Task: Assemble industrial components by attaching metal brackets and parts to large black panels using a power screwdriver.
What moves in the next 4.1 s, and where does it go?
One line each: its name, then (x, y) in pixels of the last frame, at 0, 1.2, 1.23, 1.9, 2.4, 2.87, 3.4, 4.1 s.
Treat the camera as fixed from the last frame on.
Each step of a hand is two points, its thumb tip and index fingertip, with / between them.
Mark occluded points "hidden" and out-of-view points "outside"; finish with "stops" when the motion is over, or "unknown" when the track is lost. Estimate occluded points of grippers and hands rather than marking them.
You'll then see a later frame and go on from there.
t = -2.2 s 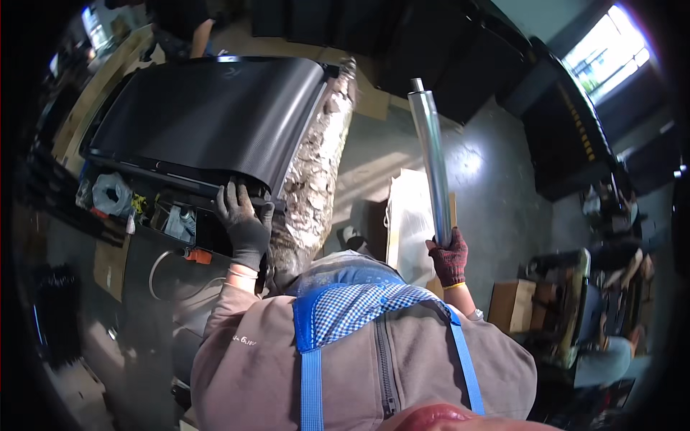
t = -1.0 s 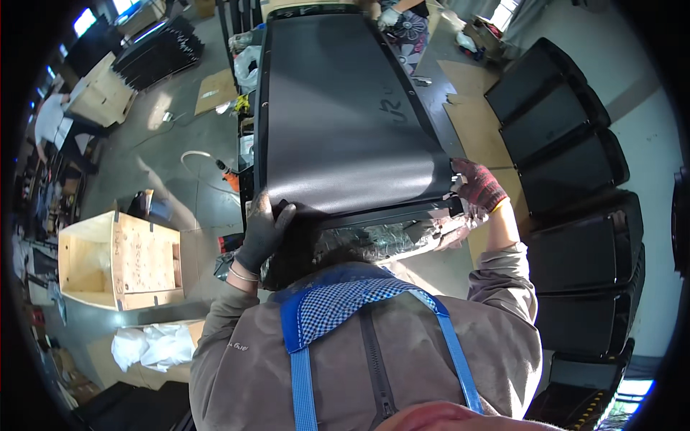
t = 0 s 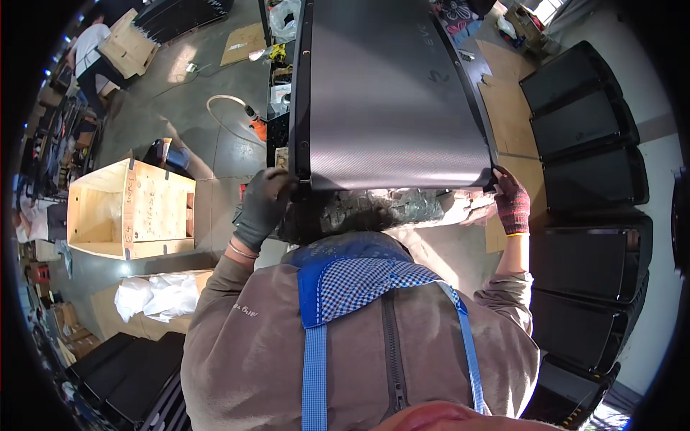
blue cordless power screwdriver: (244, 194) (220, 140) (229, 148) (327, 256) (343, 256) (335, 253) (340, 244) (384, 254)
long metal bolt: hidden hidden hidden hidden hidden hidden (286, 116) (360, 185)
left hand: (291, 186)/(291, 174) (200, 190)/(193, 154) (206, 198)/(199, 166) (288, 182)/(288, 181) (298, 181)/(297, 181) (283, 172)/(283, 170) (276, 109)/(281, 105) (351, 175)/(357, 174)
right hand: (497, 189)/(494, 172) (266, 208)/(282, 172) (259, 214)/(274, 173) (309, 244)/(330, 224) (327, 244)/(341, 227) (318, 239)/(332, 221) (320, 236)/(333, 211) (366, 259)/(372, 241)

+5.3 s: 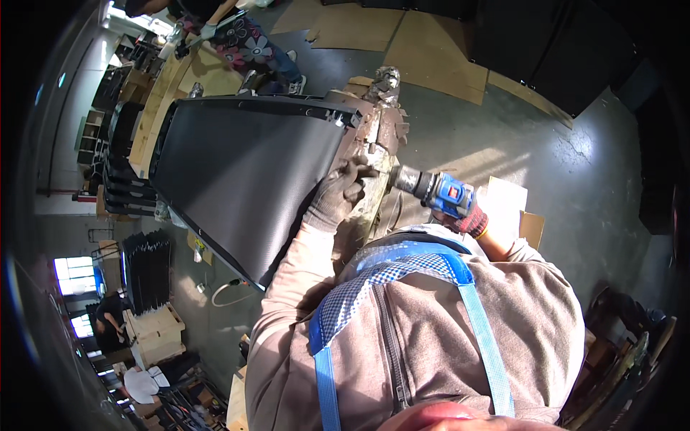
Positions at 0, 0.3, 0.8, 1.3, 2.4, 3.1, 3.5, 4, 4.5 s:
blue cordless power screwdriver: (442, 193) (425, 170) (420, 156) (422, 141) (416, 139) (423, 255) (398, 305) (386, 325) (384, 325)
long metal bolt: (368, 171) (357, 128) (355, 126) (354, 123) (352, 121) hidden hidden hidden hidden
long metal bolt: hidden hidden hidden hidden hidden (355, 264) (337, 306) (311, 307) (308, 295)
left hand: (356, 162)/(364, 161) (370, 131)/(372, 130) (372, 138)/(365, 128) (333, 159)/(322, 126) (335, 152)/(322, 126) (351, 259)/(355, 255) (338, 308)/(338, 299) (320, 309)/(326, 306) (319, 297)/(328, 297)
right hand: (433, 214)/(424, 194) (426, 188)/(426, 180) (422, 170)/(417, 160) (427, 168)/(422, 144) (415, 160)/(406, 149) (426, 277)/(415, 266) (406, 323)/(392, 298) (382, 338)/(375, 316) (375, 331)/(377, 315)

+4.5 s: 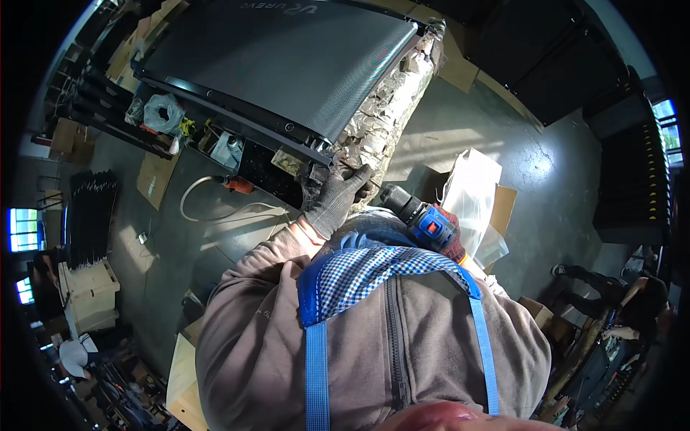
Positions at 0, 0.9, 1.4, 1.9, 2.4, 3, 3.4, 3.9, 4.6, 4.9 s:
blue cordless power screwdriver: (423, 220) (408, 193) (407, 201) (404, 198) stops
long metal bolt: (347, 168) (336, 155) (338, 160) (336, 160) (334, 159) hidden hidden hidden hidden hidden
left hand: (367, 168)/(370, 175) (321, 144)/(338, 127) (307, 148)/(342, 140) (294, 152)/(349, 140) (304, 166)/(346, 138) (347, 137)/(353, 125) (348, 132)/(355, 125) (353, 133)/(363, 127) (354, 133)/(358, 126) (353, 132)/(357, 125)
right hand: (410, 230)/(416, 208) (408, 218)/(405, 190) (398, 223)/(394, 201) (391, 216)/(386, 201) (388, 215)/(385, 199) (385, 215)/(383, 199) (390, 216)/(389, 199) (396, 211)/(394, 198) (392, 211)/(391, 196) (391, 213)/(389, 193)

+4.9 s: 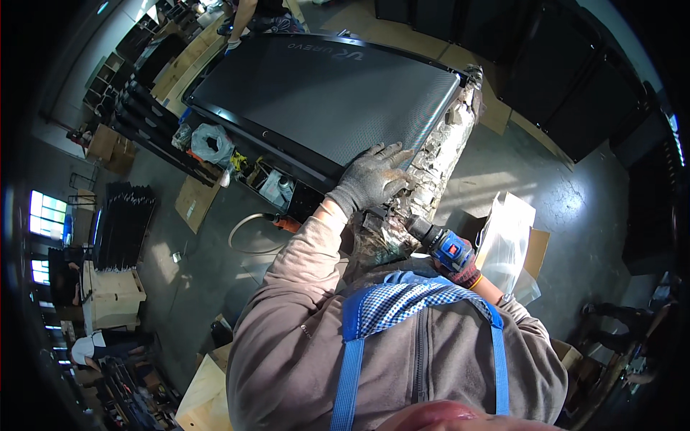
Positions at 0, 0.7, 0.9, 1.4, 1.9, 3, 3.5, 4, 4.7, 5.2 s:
blue cordless power screwdriver: (445, 246) (444, 247) (442, 246) (441, 247) (491, 153) (491, 123) (491, 120) (501, 125) (496, 148) (503, 130)
left hand: (405, 184)/(408, 177) (403, 181)/(405, 175) (400, 176)/(404, 173) (392, 166)/(402, 164) (409, 199)/(400, 169) (383, 197)/(370, 186) (386, 194)/(369, 186) (390, 195)/(379, 181) (399, 192)/(388, 177) (393, 195)/(382, 181)
right hand: (433, 260)/(433, 242) (432, 263)/(432, 244) (431, 264)/(432, 244) (434, 256)/(433, 233) (485, 168)/(481, 156) (496, 135)/(488, 124) (489, 134)/(484, 122) (500, 139)/(492, 130) (489, 170)/(482, 149) (497, 149)/(490, 129)

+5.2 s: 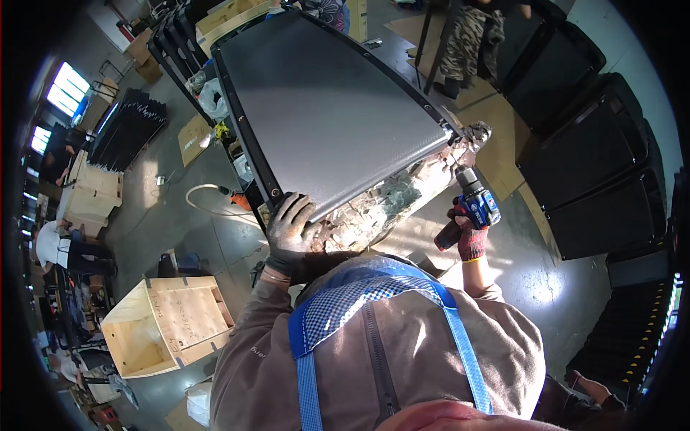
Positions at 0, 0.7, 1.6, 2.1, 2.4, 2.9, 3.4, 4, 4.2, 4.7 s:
blue cordless power screwdriver: (475, 205) (476, 191) (480, 190) (480, 189) (483, 190) (441, 231) (369, 277) (384, 278) (408, 275) (461, 221)
left hand: (318, 223)/(312, 207) (309, 220)/(302, 206) (308, 222)/(302, 204) (310, 221)/(304, 205) (307, 222)/(302, 206) (311, 222)/(309, 205) (307, 213)/(313, 203) (309, 214)/(315, 204) (306, 216)/(312, 205) (318, 230)/(315, 206)
right hand: (458, 221)/(463, 198) (463, 196)/(466, 188) (468, 192)/(469, 186) (467, 192)/(468, 185) (470, 194)/(473, 184) (433, 240)/(435, 228) (357, 284)/(359, 273) (362, 288)/(367, 278) (387, 281)/(395, 271) (441, 228)/(450, 215)

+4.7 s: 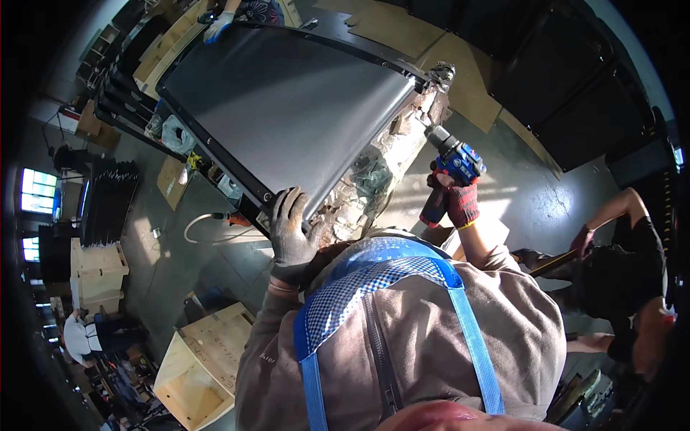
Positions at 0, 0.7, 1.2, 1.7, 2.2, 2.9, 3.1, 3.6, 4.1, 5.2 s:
blue cordless power screwdriver: (455, 162) (462, 128) (460, 126) (464, 128) (453, 173) (245, 260) (267, 240) hidden hidden hidden
left hand: (321, 218)/(309, 196) (309, 214)/(295, 198) (308, 215)/(291, 200) (314, 212)/(298, 199) (314, 215)/(300, 196) (233, 336)/(237, 328) (217, 333)/(223, 324) (164, 292)/(171, 288) (171, 291)/(174, 289) (102, 186)/(109, 184)
right hand: (439, 175)/(443, 160) (448, 143)/(453, 127) (449, 141)/(449, 130) (449, 139)/(449, 130) (439, 180)/(435, 172) (244, 270)/(248, 257) (259, 239)/(265, 241) (290, 208)/(296, 209) (158, 180)/(156, 173) (107, 122)/(110, 110)

